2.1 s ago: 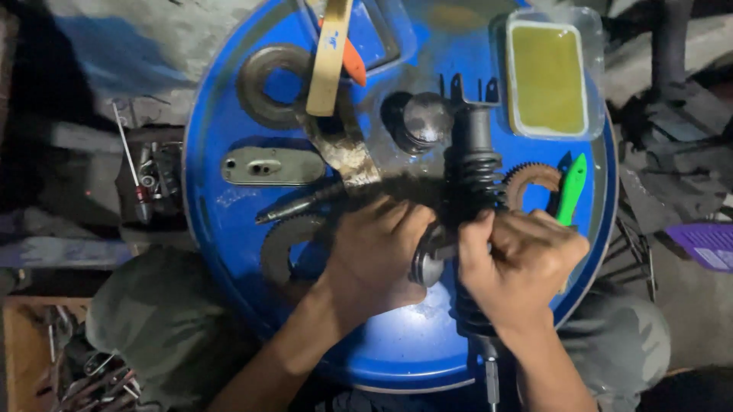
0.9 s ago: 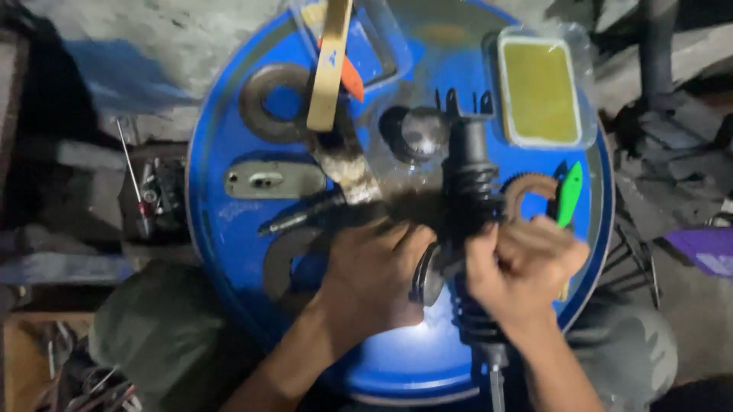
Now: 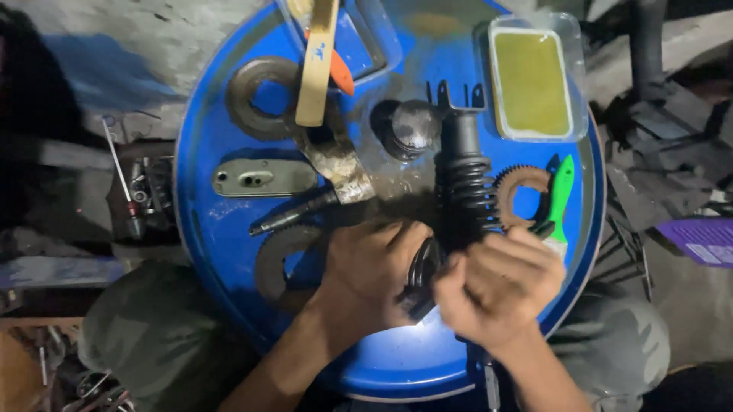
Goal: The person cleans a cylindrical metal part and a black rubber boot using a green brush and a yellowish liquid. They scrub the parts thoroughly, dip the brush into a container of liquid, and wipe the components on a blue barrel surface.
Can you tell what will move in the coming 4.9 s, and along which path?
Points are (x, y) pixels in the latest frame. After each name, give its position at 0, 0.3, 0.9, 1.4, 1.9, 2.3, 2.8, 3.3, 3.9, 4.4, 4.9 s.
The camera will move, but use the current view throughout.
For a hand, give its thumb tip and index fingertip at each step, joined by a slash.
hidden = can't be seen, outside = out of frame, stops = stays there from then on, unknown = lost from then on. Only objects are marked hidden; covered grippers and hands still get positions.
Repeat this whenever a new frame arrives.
metal piston: (419, 275) (421, 276) (421, 281) (420, 277) (421, 276) (429, 286) (435, 291) (432, 290) (438, 292) (434, 295) (431, 280)
small black wire brush: (428, 302) (454, 273) (425, 308) (427, 304) (432, 300) (443, 292) (452, 293) (444, 299) (462, 277) (453, 280) (455, 263)
left hand: (428, 267)/(420, 256) (418, 295)/(425, 251) (445, 275)/(423, 262) (450, 275)/(419, 263) (442, 286)/(422, 258) (446, 273)/(430, 256) (447, 301)/(438, 246) (443, 284)/(432, 260) (460, 324)/(437, 257) (432, 317)/(435, 268) (437, 302)/(430, 263)
right hand: (465, 239)/(486, 291) (487, 220)/(511, 281) (460, 257)/(474, 307) (459, 251)/(482, 302) (466, 250)/(487, 304) (478, 241)/(496, 303) (485, 236)/(507, 299) (478, 245)/(493, 305) (501, 226)/(516, 293) (486, 226)/(503, 282) (480, 225)/(495, 268)

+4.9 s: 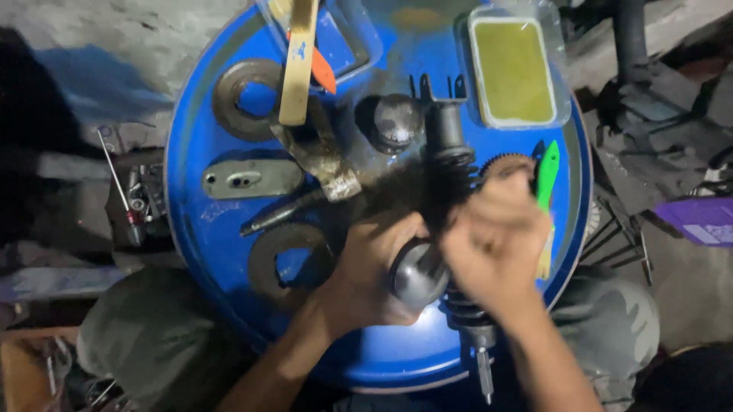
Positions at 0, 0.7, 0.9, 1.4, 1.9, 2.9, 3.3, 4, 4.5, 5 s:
metal piston: (417, 272) (408, 259) (405, 247) (408, 250) (406, 251) (402, 252) (398, 254) (406, 257) (404, 254) (412, 258)
small black wire brush: (438, 254) (431, 285) (451, 242) (443, 259) (443, 255) (439, 265) (446, 255) (432, 283) (445, 251) (444, 241)
left hand: (424, 293)/(414, 256) (438, 274)/(421, 253) (428, 269)/(417, 237) (444, 266)/(418, 241) (427, 270)/(419, 247) (432, 274)/(415, 247) (422, 272)/(412, 245) (434, 280)/(415, 248) (426, 275)/(415, 245) (419, 283)/(416, 241)
right hand: (460, 216)/(476, 257) (466, 222)/(492, 269) (477, 198)/(502, 245) (476, 219)/(500, 262) (473, 204)/(498, 254) (473, 218)/(492, 271) (482, 206)/(508, 259) (463, 236)/(483, 285) (485, 205)/(502, 257) (482, 199)/(496, 250)

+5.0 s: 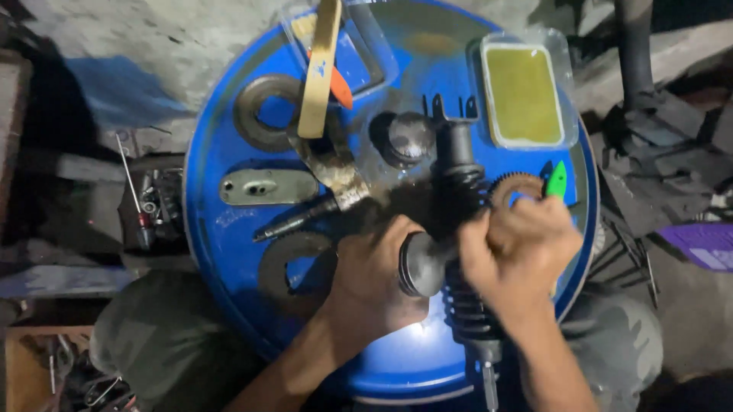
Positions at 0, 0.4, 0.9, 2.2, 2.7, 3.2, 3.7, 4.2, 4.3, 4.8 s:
metal piston: (418, 264) (423, 288) (409, 277) (417, 238) (406, 263) (399, 240) (414, 230) (562, 80) (562, 83) (537, 96)
green-handled paintbrush: (557, 183) (557, 183) (557, 183) (505, 232) (529, 220) (487, 304) (650, 215) (714, 182) (719, 181) (730, 181)
small black wire brush: (451, 248) (446, 267) (456, 276) (561, 241) (606, 244) (480, 352) (678, 231) outside outside outside
left hand: (424, 289)/(422, 247) (420, 328)/(429, 263) (438, 304)/(431, 269) (436, 277)/(428, 230) (418, 276)/(421, 237) (420, 262)/(414, 216) (445, 251)/(407, 198) (547, 111)/(552, 70) (537, 110)/(559, 62) (501, 112)/(564, 64)
right hand: (489, 207)/(502, 258) (477, 222)/(505, 277) (483, 224)/(513, 283) (519, 218)/(535, 190) (528, 207)/(546, 189) (474, 292)/(497, 311) (715, 222)/(732, 207) outside outside outside

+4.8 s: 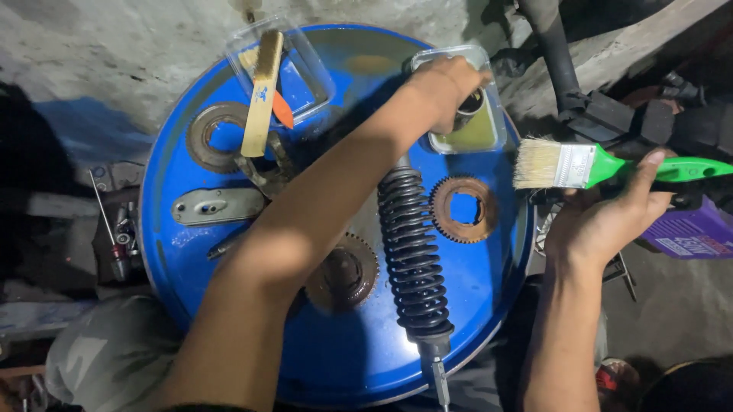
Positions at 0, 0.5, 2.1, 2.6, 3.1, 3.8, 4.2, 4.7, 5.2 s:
metal piston: (467, 106) (467, 109) (471, 78) (480, 86) (489, 93) (474, 90) (469, 100) (482, 98) (479, 113)
green-handled paintbrush: (619, 167) (618, 170) (613, 160) (613, 157) (596, 161) (590, 157) (557, 174) (505, 197) (495, 201)
small black wire brush: (676, 188) (677, 189) (671, 178) (674, 176) (664, 166) (641, 157) (588, 153) (527, 175) (557, 201)
left hand: (437, 123)/(488, 77) (443, 124)/(468, 93) (470, 26)/(447, 37) unknown
right hand: (657, 154)/(656, 145) (663, 156)/(648, 171) (653, 150)/(656, 146) (653, 149)/(658, 145) (633, 146)/(642, 136) (616, 137)/(614, 152) (560, 149)/(564, 157) (508, 171)/(514, 170) (535, 183)/(548, 217)

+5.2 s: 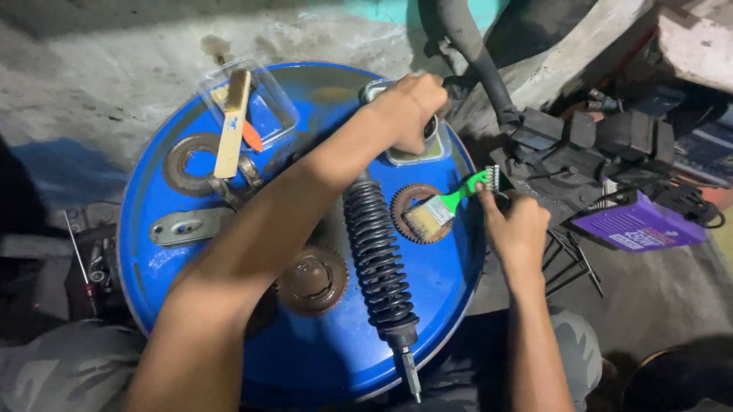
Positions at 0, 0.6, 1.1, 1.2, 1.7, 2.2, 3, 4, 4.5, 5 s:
metal piston: (427, 127) (426, 125) (407, 112) (374, 125) (232, 137) (243, 142) (271, 163) (269, 155) (263, 153) (259, 155)
dark metal piston: (319, 174) (319, 174) (319, 174) (319, 174) (319, 174) (317, 163) (326, 157) (323, 147) (298, 137) (280, 152)
small black wire brush: (500, 197) (485, 185) (468, 199) (467, 198) (337, 141) (315, 139) (359, 143) (370, 115) (346, 119) (345, 138)
left hand: (418, 142)/(433, 116) (408, 140)/(436, 112) (393, 145)/(416, 95) (369, 154)/(380, 98) (240, 141)/(243, 123) (255, 138)/(246, 115) (292, 177)/(275, 134) (294, 172)/(282, 132) (252, 121)/(268, 145) (261, 137)/(277, 136)
right hand: (479, 183)/(496, 212) (474, 179)/(479, 192) (458, 205)/(462, 203) (450, 201)/(453, 202) (333, 179)/(346, 139) (310, 187)/(325, 137) (328, 176)/(339, 133) (328, 169)/(358, 132) (309, 163)/(339, 124) (328, 162)/(347, 136)

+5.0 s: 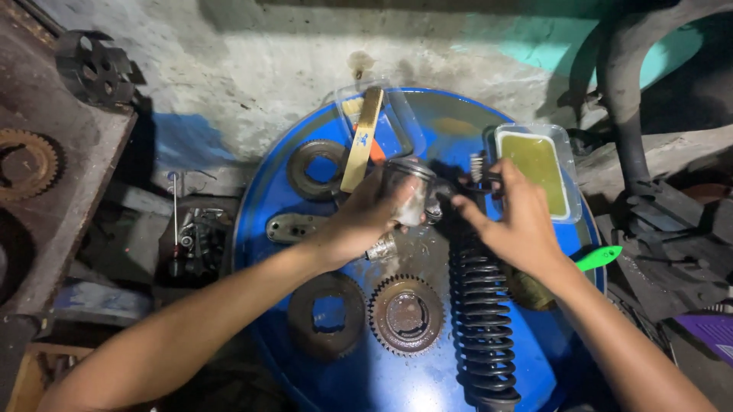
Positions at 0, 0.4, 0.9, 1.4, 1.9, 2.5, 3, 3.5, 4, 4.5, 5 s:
metal piston: (407, 192) (410, 202) (426, 217) (429, 222) (432, 240) (423, 258) (417, 267) (415, 274) (422, 282) (419, 277) (420, 288)
small black wire brush: (481, 187) (467, 212) (451, 245) (452, 241) (454, 261) (463, 250) (449, 279) (458, 268) (469, 254) (439, 290) (471, 261)
left hand: (423, 179)/(422, 173) (429, 194)/(417, 173) (410, 189)/(445, 191) (437, 203)/(451, 220) (434, 200)/(454, 214) (420, 233)/(434, 232) (409, 255)/(428, 243) (402, 257)/(424, 244) (404, 261)/(434, 257) (398, 257)/(424, 253) (394, 253)/(444, 267)
right hand: (456, 207)/(484, 185) (477, 214)/(463, 204) (457, 247)/(451, 239) (456, 244)/(459, 236) (461, 256)/(465, 260) (467, 256)/(491, 281) (449, 276)/(474, 297) (453, 273)/(474, 297) (469, 258)/(494, 285) (437, 284)/(461, 306) (477, 256)/(507, 275)

